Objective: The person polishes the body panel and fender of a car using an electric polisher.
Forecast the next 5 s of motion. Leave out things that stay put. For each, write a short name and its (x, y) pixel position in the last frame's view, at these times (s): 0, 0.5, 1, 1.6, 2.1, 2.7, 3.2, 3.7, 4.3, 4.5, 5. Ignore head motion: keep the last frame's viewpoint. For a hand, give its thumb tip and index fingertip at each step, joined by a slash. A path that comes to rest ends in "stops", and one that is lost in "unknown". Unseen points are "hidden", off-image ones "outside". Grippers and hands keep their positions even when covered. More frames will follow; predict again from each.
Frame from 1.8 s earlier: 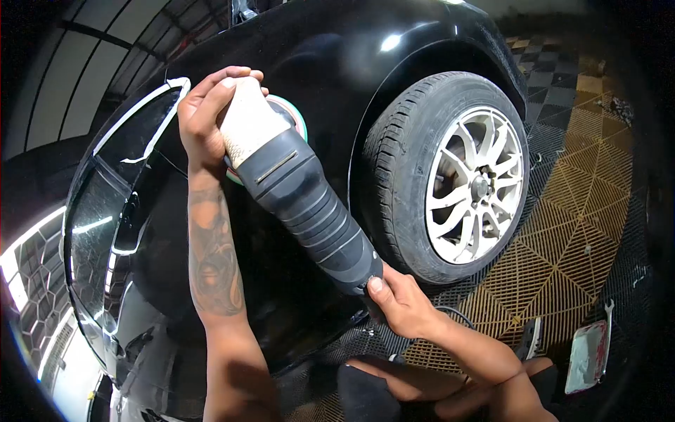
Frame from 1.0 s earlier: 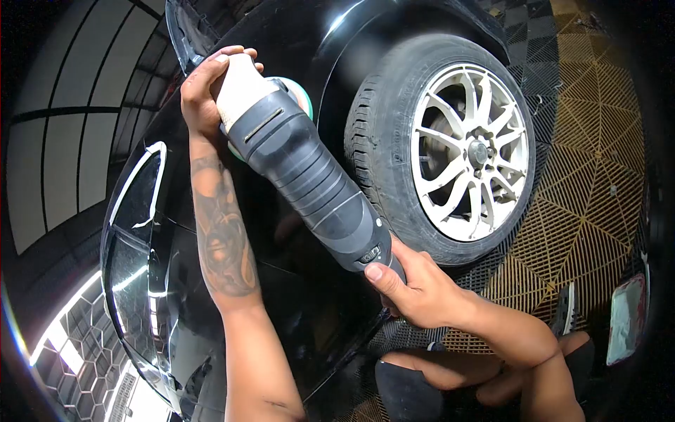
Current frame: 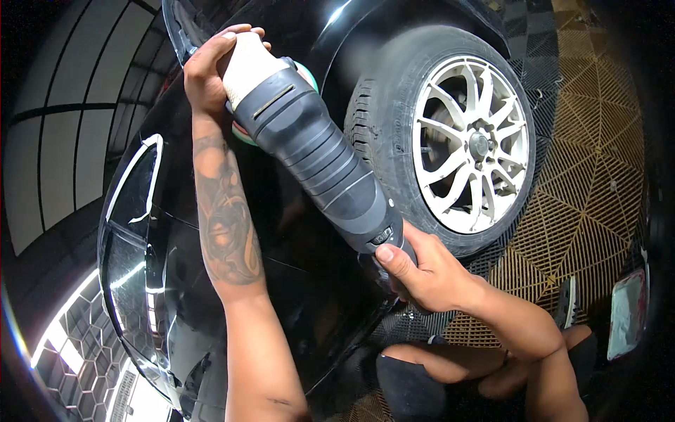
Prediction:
electric polisher with green pad: (299, 137) (274, 172) (260, 205) (309, 122) (276, 184) (259, 210) (295, 137) (265, 206) (250, 256) (307, 212) (334, 112)
left hand: (220, 39)/(246, 27) (191, 83)/(217, 65) (176, 119)/(198, 96) (250, 22)/(273, 15) (196, 91)/(218, 73) (176, 128)/(196, 106) (223, 43)/(245, 31) (179, 122)/(198, 102) (163, 233)/(166, 213) (202, 203)/(203, 186) (219, 79)/(229, 69)
right hand: (376, 253)/(375, 218) (361, 278)/(362, 232) (348, 298)/(346, 249) (377, 252)/(368, 234) (356, 286)/(355, 248) (347, 301)/(344, 260) (377, 253)/(371, 237) (353, 293)/(352, 266) (365, 305)/(377, 258) (434, 266)/(453, 239) (466, 205)/(478, 189)

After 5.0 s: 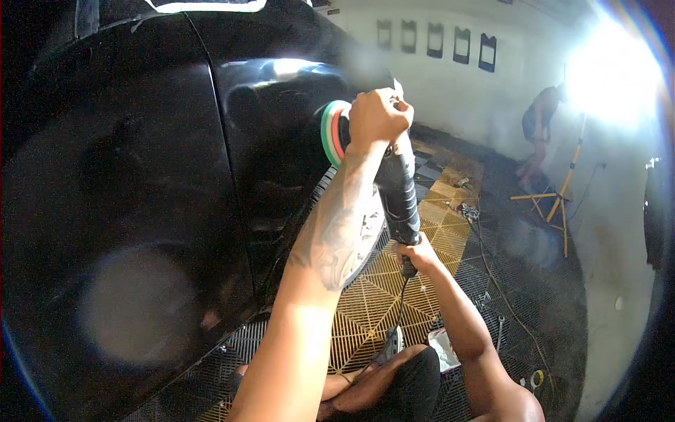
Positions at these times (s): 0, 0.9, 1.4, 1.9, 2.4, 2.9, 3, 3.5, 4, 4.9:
electric polisher with green pad: (392, 169) (402, 174) (391, 177) (396, 189) (407, 189) (366, 239) (364, 249) (418, 174) (402, 184) (405, 160)
left hand: (402, 104)/(397, 100) (413, 113)/(408, 109) (397, 104)/(392, 97) (404, 122)/(399, 113) (426, 135)/(419, 134) (387, 175)/(383, 172) (380, 190)/(377, 187) (437, 112)/(430, 108) (412, 115)/(404, 108) (421, 91)/(415, 89)
right hand: (393, 249)/(397, 245) (397, 246)/(399, 244) (382, 264)/(385, 252) (384, 268)/(388, 259) (385, 257)/(385, 253) (352, 289)/(354, 269) (351, 294)/(352, 275) (402, 253)/(403, 245) (398, 259)/(398, 248) (396, 248)/(395, 243)

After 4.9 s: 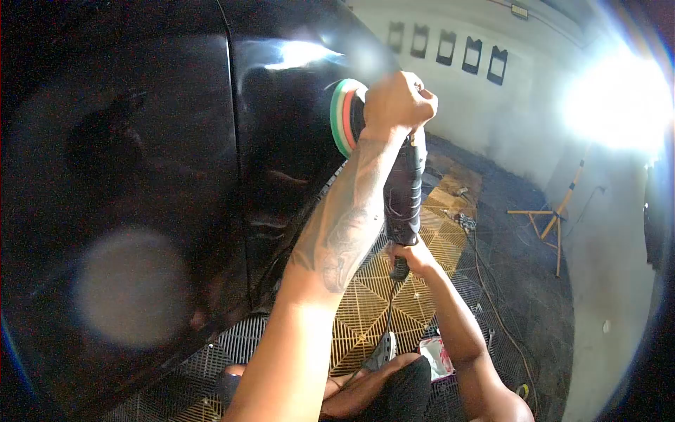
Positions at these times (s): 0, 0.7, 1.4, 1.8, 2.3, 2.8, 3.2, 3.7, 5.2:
electric polisher with green pad: (406, 164) (393, 172) (389, 175) (394, 151) (384, 141) (371, 155) (320, 140) (375, 146) (356, 215)
left hand: (427, 96)/(421, 93) (418, 64)/(411, 54) (409, 43)/(405, 30) (416, 20)/(410, 9) (409, 24)/(403, 13) (400, 51)/(393, 42) outside (401, 36)/(395, 40) (402, 154)/(401, 143)
right hand: (391, 251)/(390, 246) (369, 262)/(366, 246) (377, 263)/(373, 235) (376, 247)/(373, 222) (363, 246)/(361, 227) (353, 260)/(355, 240) (322, 303)/(314, 254) (354, 293)/(345, 244) (344, 296)/(339, 285)

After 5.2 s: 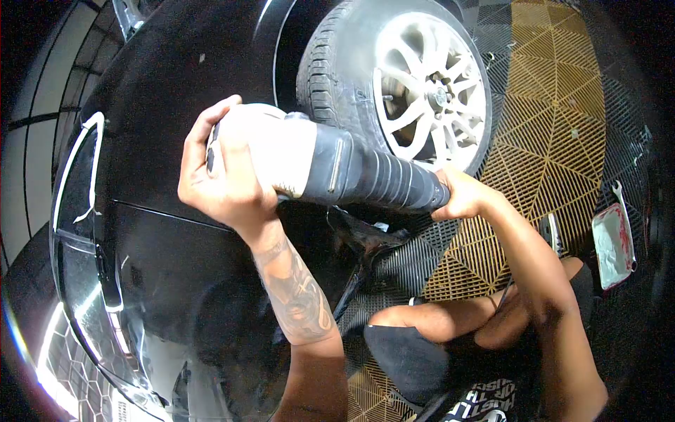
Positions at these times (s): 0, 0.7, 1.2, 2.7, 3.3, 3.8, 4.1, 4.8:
electric polisher with green pad: (329, 164) (350, 51) (321, 65) (311, 120) (297, 216) (326, 241) (319, 206) (319, 181)
left hand: (229, 118)/(225, 99) outside outside (220, 30)/(231, 16) (219, 197)/(210, 178) (278, 228)/(264, 208) (142, 340)/(99, 322) unknown
right hand: (435, 218)/(430, 202) (419, 174)/(421, 158) (402, 193)/(399, 168) (400, 219)/(397, 204) (378, 271)/(359, 192) (365, 264)/(346, 194) (351, 249)/(337, 169) unknown

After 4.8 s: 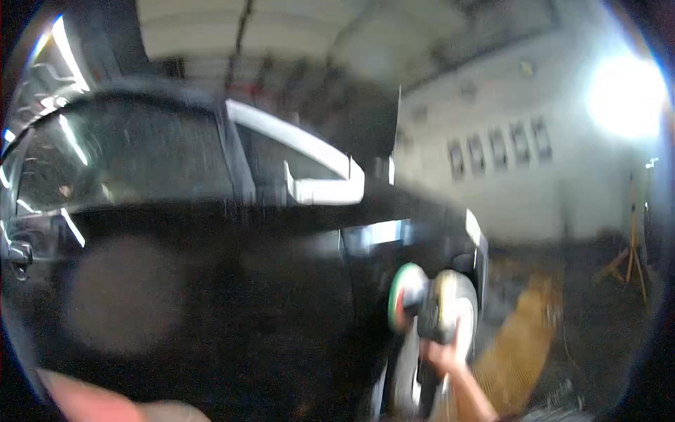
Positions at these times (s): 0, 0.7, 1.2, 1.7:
electric polisher with green pad: (418, 348) (426, 339) (409, 376) (420, 343)

